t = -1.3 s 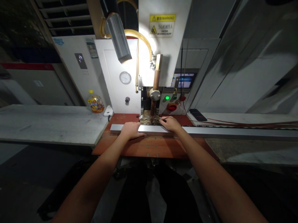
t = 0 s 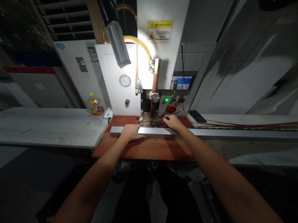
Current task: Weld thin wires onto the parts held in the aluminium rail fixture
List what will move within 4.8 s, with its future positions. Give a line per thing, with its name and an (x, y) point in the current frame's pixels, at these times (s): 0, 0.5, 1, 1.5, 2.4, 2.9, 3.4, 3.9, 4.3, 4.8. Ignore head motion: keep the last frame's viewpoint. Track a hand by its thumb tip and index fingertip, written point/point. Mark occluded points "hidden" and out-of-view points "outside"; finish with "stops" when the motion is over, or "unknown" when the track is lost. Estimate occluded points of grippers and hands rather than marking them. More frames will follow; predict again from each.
long aluminium rail fixture with black parts: (198, 133) (196, 132) (199, 132) (201, 132) (205, 132) (207, 137) (209, 141) stops
left hand: (147, 137)/(139, 130) (146, 137)/(138, 131) (146, 137)/(139, 130) (146, 137)/(138, 131) (146, 137)/(138, 130) (146, 141)/(137, 134) (144, 142)/(136, 140) (147, 146)/(138, 139) (153, 147)/(145, 132) (149, 144)/(143, 135)
right hand: (163, 118)/(161, 120) (167, 119)/(168, 121) (167, 120)/(169, 121) (164, 121)/(168, 124) (160, 120)/(168, 123) (158, 127)/(166, 131) (158, 137)/(167, 136) (158, 139)/(167, 135) (165, 144)/(173, 136) (166, 144)/(175, 138)

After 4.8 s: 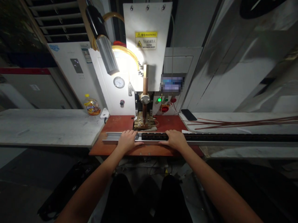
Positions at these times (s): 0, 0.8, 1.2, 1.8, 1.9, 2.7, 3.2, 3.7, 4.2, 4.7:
long aluminium rail fixture with black parts: (196, 139) (195, 142) (197, 142) (193, 141) (193, 141) (186, 141) (193, 142) (190, 143) (191, 143) (199, 143)
thin reddish-brown wire: hidden hidden hidden (240, 125) (240, 125) (227, 124) (212, 128) (205, 130) (206, 134) (206, 133)
left hand: (143, 141)/(137, 133) (139, 146)/(133, 137) (139, 145)/(133, 137) (139, 145)/(133, 137) (139, 144)/(133, 137) (140, 145)/(133, 137) (140, 146)/(135, 136) (140, 147)/(136, 134) (145, 144)/(145, 144) (141, 138)/(141, 140)
right hand: (158, 142)/(167, 136) (157, 146)/(164, 138) (194, 127)/(194, 126) (199, 128)/(199, 129) (198, 127)/(198, 128) (174, 124)/(171, 122) (159, 139)/(153, 137) (151, 142)/(148, 143) (147, 143)/(147, 144) (172, 137)/(171, 137)

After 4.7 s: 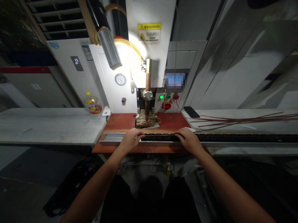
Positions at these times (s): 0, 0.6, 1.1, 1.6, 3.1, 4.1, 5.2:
long aluminium rail fixture with black parts: (201, 140) (201, 140) (201, 140) (201, 140) (195, 138) (196, 139) (200, 140)
thin reddish-brown wire: (210, 129) (214, 134) (211, 133) (211, 134) (210, 132) (212, 132) (215, 134)
left hand: (144, 135)/(144, 137) (146, 137)/(145, 136) (143, 136)/(146, 135) (144, 136)/(147, 136) (144, 138)/(148, 136) (153, 137)/(152, 131) (154, 143)/(150, 133)
right hand: (175, 134)/(174, 134) (181, 135)/(180, 137) (180, 133)/(178, 136) (182, 135)/(180, 137) (146, 143)/(147, 131) (154, 143)/(151, 126) (154, 150)/(149, 130)

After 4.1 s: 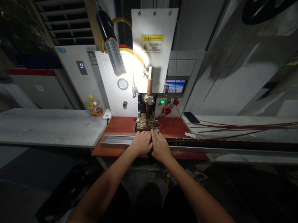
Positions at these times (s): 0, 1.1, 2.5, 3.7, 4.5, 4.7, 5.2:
left hand: (154, 142)/(152, 135) (155, 148)/(151, 137) (154, 148)/(149, 138) (154, 148)/(149, 138) (164, 149)/(157, 136) (163, 148)/(157, 137) (163, 152)/(157, 134)
right hand: (154, 147)/(152, 130) (154, 155)/(149, 134) (153, 150)/(153, 137) (155, 149)/(159, 138) (158, 146)/(158, 137) (159, 146)/(159, 137) (157, 148)/(158, 135)

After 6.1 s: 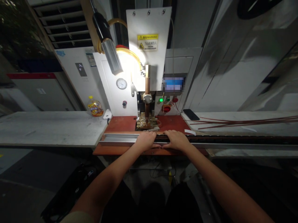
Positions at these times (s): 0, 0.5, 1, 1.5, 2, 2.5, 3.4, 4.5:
long aluminium rail fixture with black parts: (197, 141) (197, 141) (194, 139) (190, 139) (187, 139) (190, 139) (188, 139) (187, 139)
thin reddish-brown wire: (210, 136) (211, 136) (208, 134) (203, 134) (199, 134) (202, 134) (201, 134) (199, 134)
left hand: (161, 147)/(154, 137) (160, 148)/(155, 137) (151, 143)/(147, 133) (142, 143)/(138, 134) (142, 143)/(139, 131) (150, 143)/(147, 130) (154, 143)/(148, 134) (153, 141)/(147, 134)
right hand: (162, 147)/(165, 135) (161, 146)/(165, 136) (155, 144)/(158, 133) (151, 144)/(154, 132) (151, 144)/(156, 133) (151, 144)/(155, 134) (153, 145)/(154, 134) (147, 147)/(146, 129)

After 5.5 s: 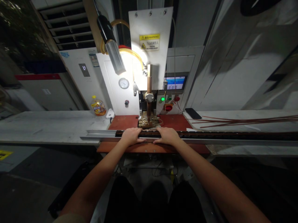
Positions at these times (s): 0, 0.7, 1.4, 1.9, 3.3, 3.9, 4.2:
left hand: (146, 140)/(141, 131) (146, 140)/(141, 132) (146, 140)/(141, 132) (146, 140)/(141, 132) (155, 143)/(149, 133) (154, 141)/(148, 132) (151, 141)/(146, 132)

